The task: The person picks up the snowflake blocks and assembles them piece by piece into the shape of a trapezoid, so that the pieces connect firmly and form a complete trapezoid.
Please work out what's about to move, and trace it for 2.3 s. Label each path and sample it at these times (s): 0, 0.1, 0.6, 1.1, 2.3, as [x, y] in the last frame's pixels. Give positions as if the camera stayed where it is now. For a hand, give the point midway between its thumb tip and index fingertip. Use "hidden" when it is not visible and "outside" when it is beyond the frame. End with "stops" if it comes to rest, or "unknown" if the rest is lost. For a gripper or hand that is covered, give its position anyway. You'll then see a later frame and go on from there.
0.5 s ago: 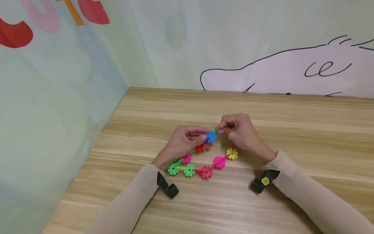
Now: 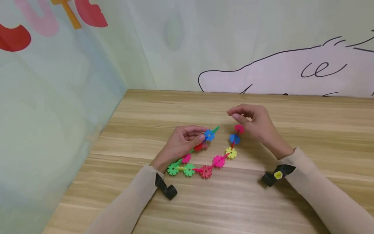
chain of colorful snowflake blocks: [206, 172] [205, 172] [206, 172] [205, 174] [203, 180]
right hand: [223, 115] [230, 113] [233, 125] [231, 125] [218, 126]

